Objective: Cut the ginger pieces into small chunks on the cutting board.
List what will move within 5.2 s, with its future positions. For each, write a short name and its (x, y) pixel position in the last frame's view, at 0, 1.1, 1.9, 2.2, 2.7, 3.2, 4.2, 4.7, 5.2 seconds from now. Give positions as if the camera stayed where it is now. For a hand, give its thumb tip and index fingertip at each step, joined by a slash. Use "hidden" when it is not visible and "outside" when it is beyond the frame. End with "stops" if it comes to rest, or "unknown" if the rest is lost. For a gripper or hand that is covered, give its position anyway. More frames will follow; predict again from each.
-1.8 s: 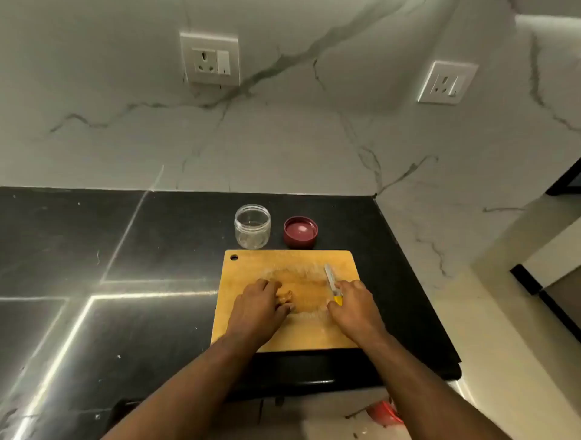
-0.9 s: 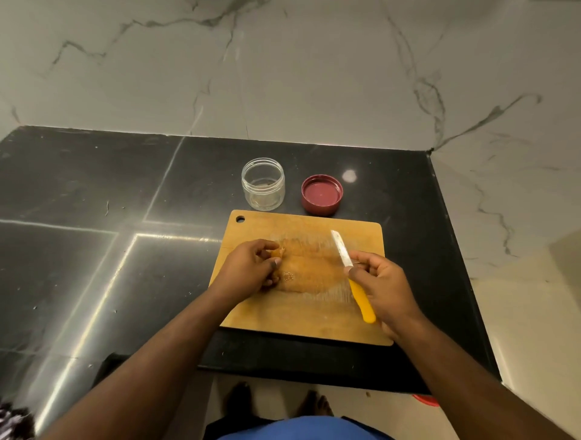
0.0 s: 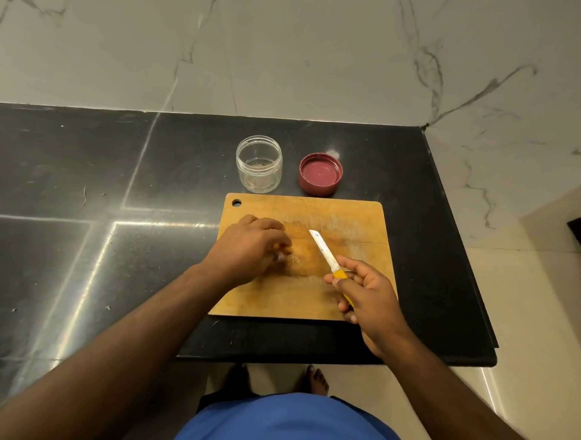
yellow-handled knife: (337, 270) (303, 265) (298, 261) (298, 263) (306, 269) (299, 263) (296, 256) (318, 266) (342, 253)
ginger root: (281, 251) (276, 242) stops
brown ginger end piece: hidden hidden hidden hidden hidden hidden hidden (289, 240) (314, 210)
left hand: (284, 250)/(293, 235) (279, 241)/(277, 229) stops
right hand: (332, 278)/(335, 255) (306, 277)/(303, 246) (301, 277)/(295, 246) (300, 279)/(296, 248) (308, 279)/(305, 247) (302, 280)/(299, 246) (299, 271)/(292, 241) (329, 280)/(324, 245) (344, 269)/(342, 235)

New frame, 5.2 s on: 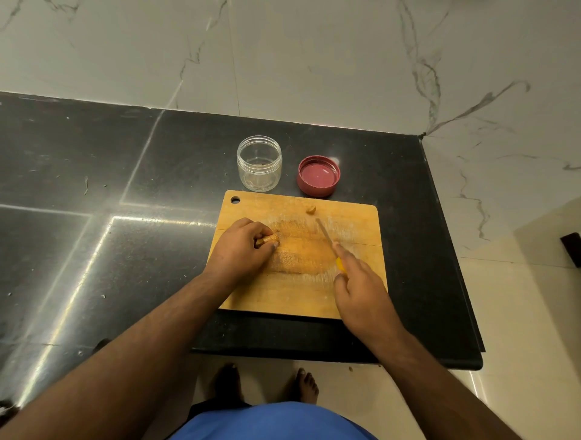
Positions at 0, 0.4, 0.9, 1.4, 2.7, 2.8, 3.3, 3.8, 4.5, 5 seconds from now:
yellow-handled knife: (335, 251) (313, 257) (342, 233) (316, 262) (322, 258) (317, 266) (310, 276) (297, 276) stops
brown ginger end piece: (311, 210) (311, 210) (331, 197) (339, 194) stops
left hand: (275, 237)/(271, 228) (276, 238)/(271, 227) (277, 238)/(271, 227) (280, 246)/(272, 223) (279, 255)/(270, 227) stops
right hand: (337, 267)/(336, 234) (317, 271)/(309, 242) (342, 246)/(342, 218) (318, 274)/(315, 245) (322, 274)/(320, 240) (319, 281)/(315, 247) (312, 289)/(308, 256) (301, 291)/(296, 257) (299, 291)/(294, 255) (297, 301)/(292, 263)

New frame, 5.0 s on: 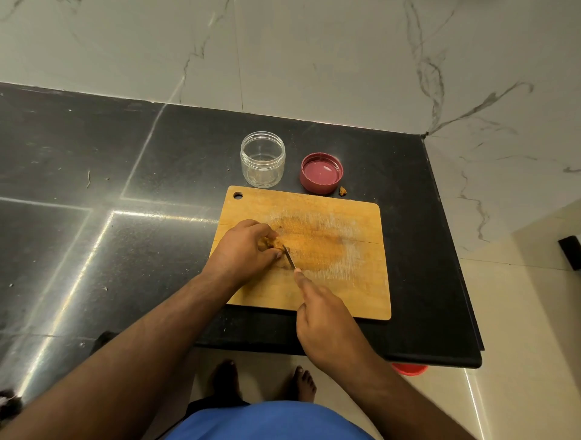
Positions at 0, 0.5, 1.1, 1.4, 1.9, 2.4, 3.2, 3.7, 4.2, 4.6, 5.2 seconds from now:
yellow-handled knife: (297, 272) (317, 272) (323, 265) (308, 272) (311, 276) (305, 273) (341, 245) (310, 273) (308, 274) (298, 268) (300, 265)
left hand: (280, 249)/(275, 232) (274, 250)/(276, 229) (282, 258)/(275, 230) (276, 264)/(283, 232) (289, 263)/(280, 233) (296, 260)/(281, 233) (289, 258)/(283, 229) (284, 248)/(266, 230) (279, 245)/(276, 231) stops
right hand: (299, 296)/(294, 259) (322, 292)/(316, 256) (325, 280)/(318, 247) (312, 286)/(305, 254) (314, 290)/(309, 255) (307, 293)/(304, 255) (337, 278)/(340, 236) (313, 287)/(305, 252) (313, 288)/(307, 253) (300, 286)/(296, 250) (304, 281)/(299, 247)

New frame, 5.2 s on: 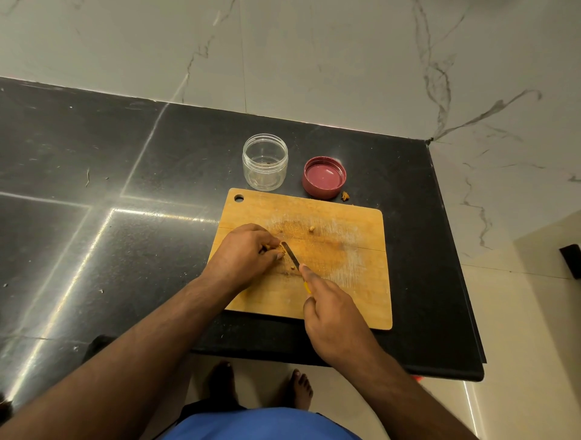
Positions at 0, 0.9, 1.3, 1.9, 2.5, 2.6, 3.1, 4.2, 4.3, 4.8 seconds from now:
yellow-handled knife: (301, 272) (331, 255) (322, 284) (338, 284) (342, 259) (360, 245) (327, 275) (304, 271) (305, 270) (316, 270)
thin ginger sliver: hidden (337, 220) (350, 215) stops
left hand: (279, 249)/(278, 235) (279, 250)/(278, 237) (266, 249)/(276, 238) (273, 253)/(269, 235) (275, 266)/(271, 233) (273, 268)/(272, 232) (278, 257)/(279, 228) (284, 243)/(278, 233) (286, 242)/(272, 230) (275, 244)/(280, 234)
right hand: (305, 289)/(300, 254) (331, 290)/(327, 253) (329, 299)/(315, 267) (348, 305)/(330, 281) (355, 270)/(346, 243) (363, 260)/(359, 232) (332, 288)/(327, 258) (306, 285)/(304, 251) (309, 284)/(306, 250) (318, 284)/(318, 250)

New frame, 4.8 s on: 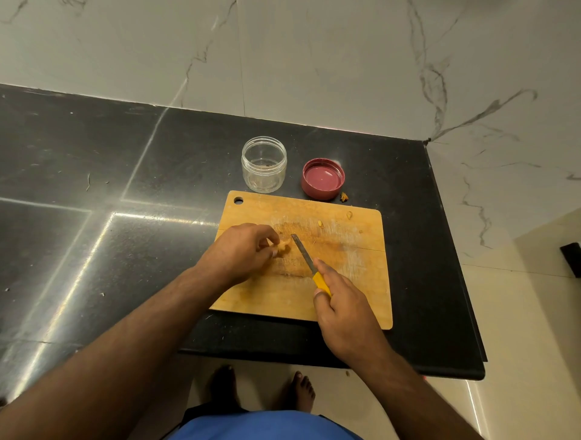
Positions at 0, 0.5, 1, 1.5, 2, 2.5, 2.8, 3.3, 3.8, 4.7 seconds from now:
yellow-handled knife: (315, 271) (320, 273) (312, 274) (302, 266) (298, 262) (296, 261) (313, 275) (302, 266) (295, 262) (295, 265)
left hand: (274, 246)/(280, 235) (285, 241)/(283, 235) stops
right hand: (318, 285)/(317, 251) (323, 288)/(321, 254) (314, 289)/(313, 253) (305, 291)/(301, 254) (299, 293)/(297, 251) (295, 293)/(296, 251) (313, 307)/(313, 265) (301, 291)/(301, 252) (297, 289)/(294, 248) (296, 299)/(296, 255)

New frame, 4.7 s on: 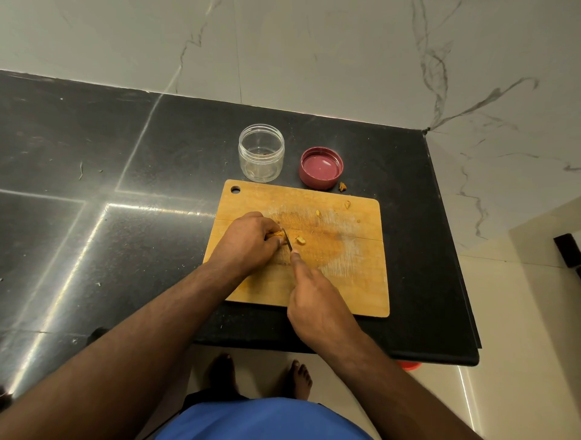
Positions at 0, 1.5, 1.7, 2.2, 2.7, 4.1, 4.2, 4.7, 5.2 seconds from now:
yellow-handled knife: (293, 254) (315, 283) (332, 274) (325, 275) (294, 254) (287, 249) (286, 248) (310, 262) (316, 269)
right hand: (295, 288)/(294, 244) (322, 296)/(312, 264) (334, 286)/(330, 254) (326, 287)/(322, 253) (295, 280)/(293, 243) (290, 275)/(286, 238) (290, 274)/(285, 237) (313, 287)/(309, 250) (324, 285)/(314, 254)

